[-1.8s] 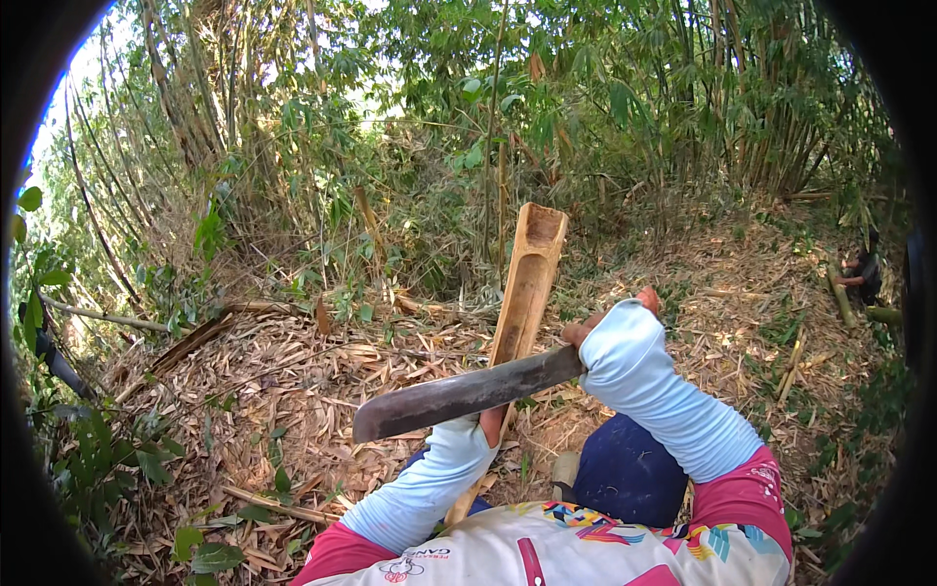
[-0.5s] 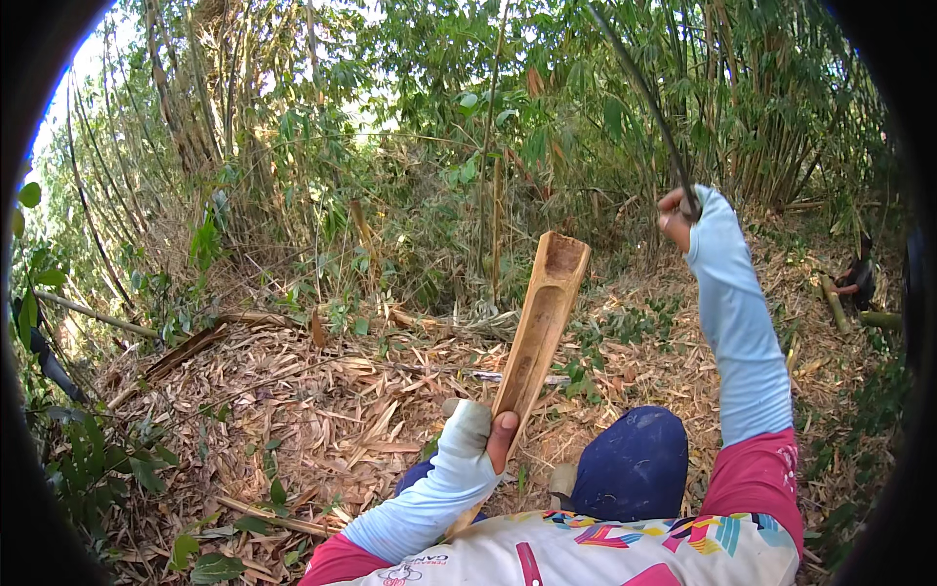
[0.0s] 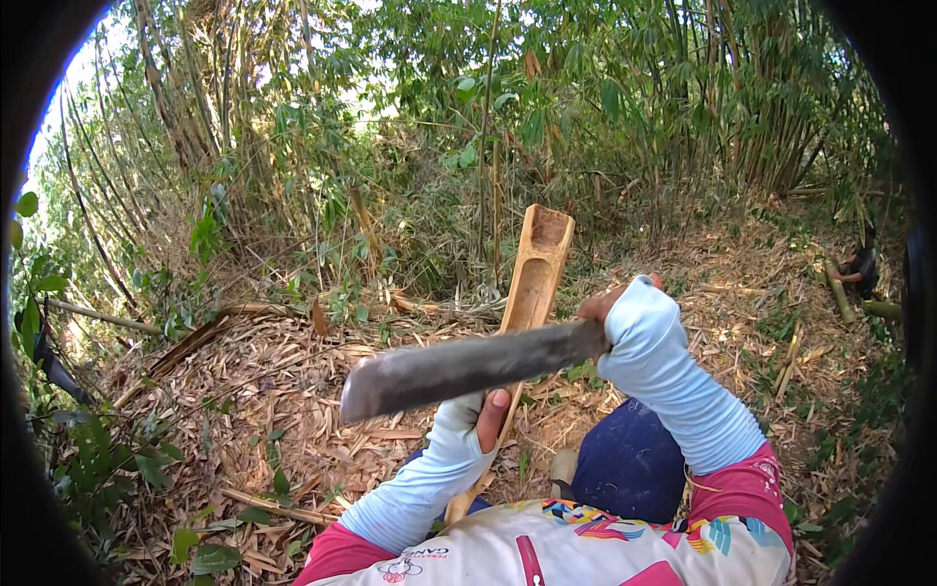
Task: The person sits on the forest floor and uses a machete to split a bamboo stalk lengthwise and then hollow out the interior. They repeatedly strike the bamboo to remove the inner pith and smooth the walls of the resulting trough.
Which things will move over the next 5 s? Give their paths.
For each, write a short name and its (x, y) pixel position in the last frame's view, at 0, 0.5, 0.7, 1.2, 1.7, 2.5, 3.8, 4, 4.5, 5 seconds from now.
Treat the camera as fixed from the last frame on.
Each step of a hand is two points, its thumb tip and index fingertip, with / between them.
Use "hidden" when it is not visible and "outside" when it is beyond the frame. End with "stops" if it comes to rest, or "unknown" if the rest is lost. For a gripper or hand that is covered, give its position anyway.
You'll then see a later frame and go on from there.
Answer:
dark-bladed machete: (495, 360) (493, 405) (497, 372) (610, 146) (489, 369) (652, 106) (622, 88) (629, 117) (492, 377) (680, 77)
split bamboo trough piece: (512, 363) (516, 356) (520, 361) (518, 362) (500, 341) (506, 354) (546, 383) (519, 365) (523, 348) (559, 377)
left hand: (499, 390)/(504, 379) (485, 391)/(496, 403) (504, 399)/(513, 411) (502, 400)/(504, 399) (491, 389)/(495, 372) (500, 392)/(508, 395) (532, 425)/(531, 420) (520, 409)/(522, 404) (521, 404)/(527, 383) (537, 431)/(538, 425)
right hand: (598, 345)/(589, 321) (569, 343)/(568, 338) (604, 312)/(595, 291) (639, 251)/(641, 233) (572, 338)/(570, 334) (650, 226)/(654, 212) (658, 182)/(659, 168) (654, 224)/(658, 211) (575, 337)/(573, 325) (662, 178)/(666, 171)

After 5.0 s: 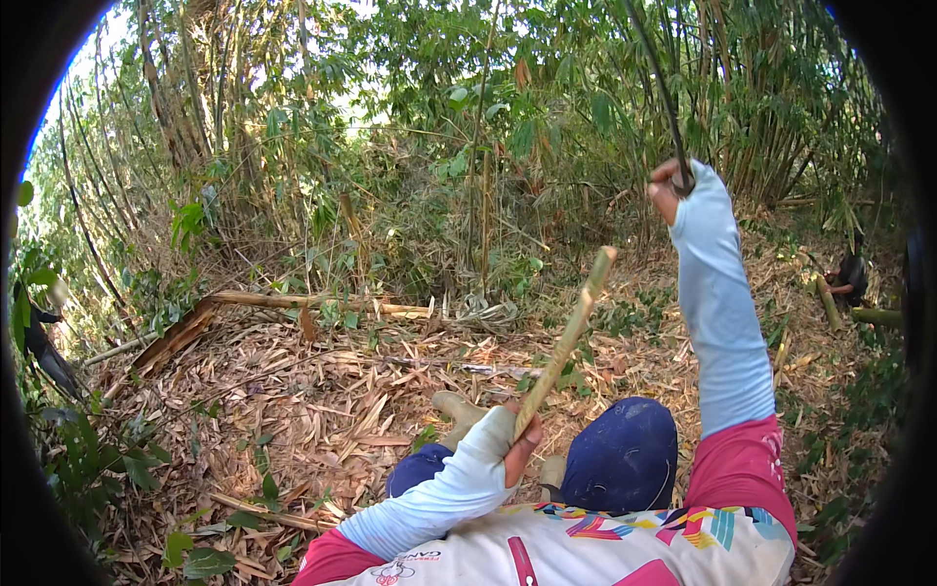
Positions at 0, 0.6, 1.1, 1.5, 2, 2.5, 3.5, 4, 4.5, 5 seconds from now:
dark-bladed machete: (665, 95) (485, 373) (487, 375) (487, 305) (555, 211) (474, 377) (512, 177) (529, 236) (478, 375) (500, 289)
split bamboo trough piece: (546, 381) (511, 344) (512, 349) (492, 361) (507, 366) (505, 359) (507, 374) (502, 368) (505, 363) (495, 365)
left hand: (526, 433)/(527, 428) (512, 404)/(510, 371) (509, 407)/(505, 384) (504, 403)/(495, 394) (511, 407)/(508, 402) (508, 404)/(510, 393) (505, 424)/(508, 417) (503, 408)/(505, 410) stops
right hand: (645, 191)/(649, 184) (570, 355)/(562, 339) (573, 330)/(570, 322) (587, 260)/(581, 247) (617, 283)/(618, 262) (560, 351)/(557, 345) (610, 230)/(607, 212) (615, 299)/(614, 280) (557, 336)/(553, 336) (601, 252)/(595, 244)

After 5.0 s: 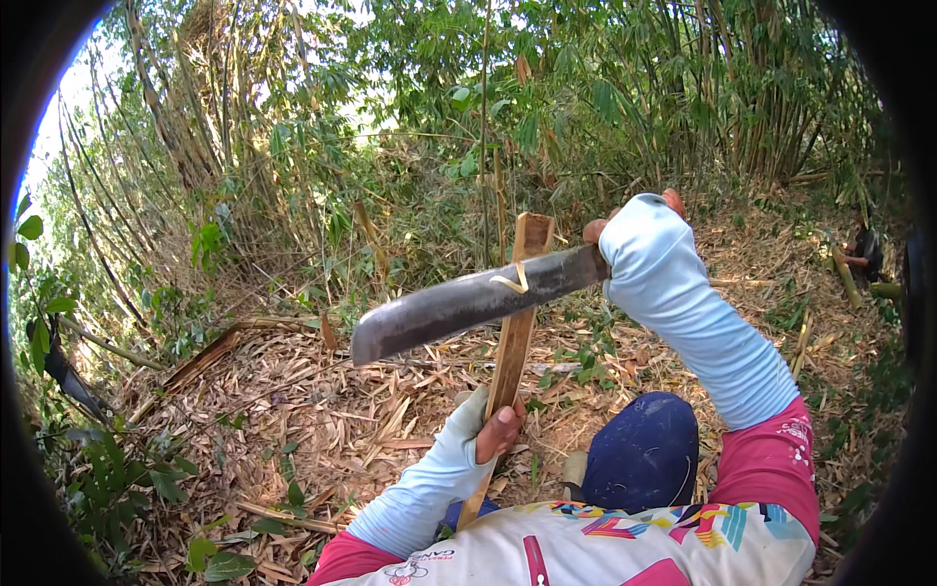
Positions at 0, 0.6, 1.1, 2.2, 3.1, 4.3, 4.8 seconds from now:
dark-bladed machete: (509, 289) (621, 176) (509, 366) (573, 182) (579, 238) (551, 266) (546, 271)
split bamboo trough piece: (508, 366) (519, 373) (519, 369) (511, 370) (430, 361) (348, 389) (334, 398)
left hand: (514, 412)/(518, 414) (512, 422)/(523, 431) (516, 413)/(526, 418) (513, 412)/(520, 413) (418, 386)/(462, 377) (295, 280)/(327, 293) (270, 292)/(306, 302)
right hand: (611, 244)/(604, 236) (648, 273)/(654, 260) (602, 349)/(593, 337) (640, 264)/(645, 242) (576, 328)/(583, 323) (569, 354)/(574, 341) (568, 358)/(571, 344)

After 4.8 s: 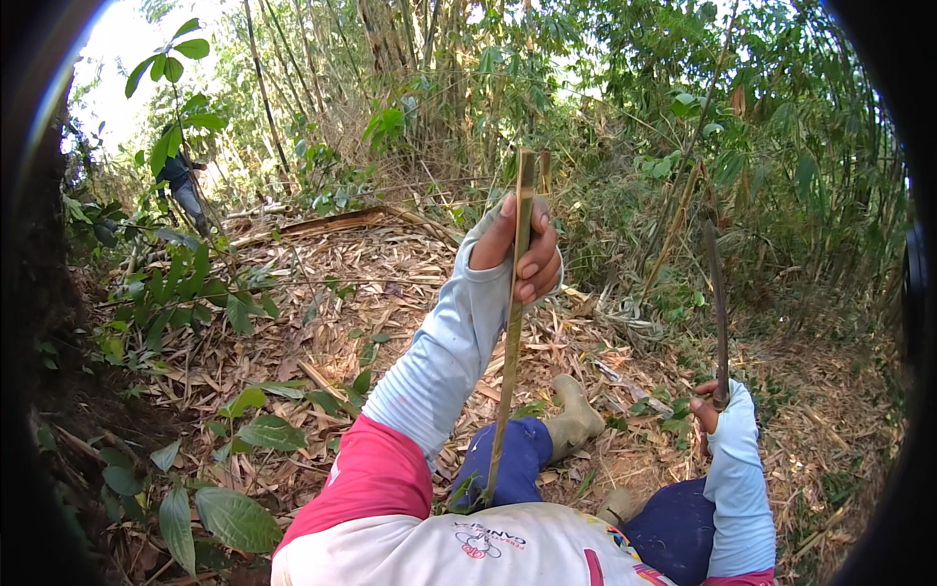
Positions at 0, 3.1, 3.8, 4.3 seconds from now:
dark-bladed machete: (720, 315) hidden (817, 314) (797, 310)
split bamboo trough piece: (514, 331) hidden (655, 440) (700, 397)
left hand: (500, 193)/(537, 224) (618, 408)/(612, 237) (696, 463)/(729, 367) (714, 380)/(711, 365)
right hand: (695, 405)/(703, 393) (744, 362)/(737, 378) (750, 382)/(742, 398) (745, 361)/(735, 362)

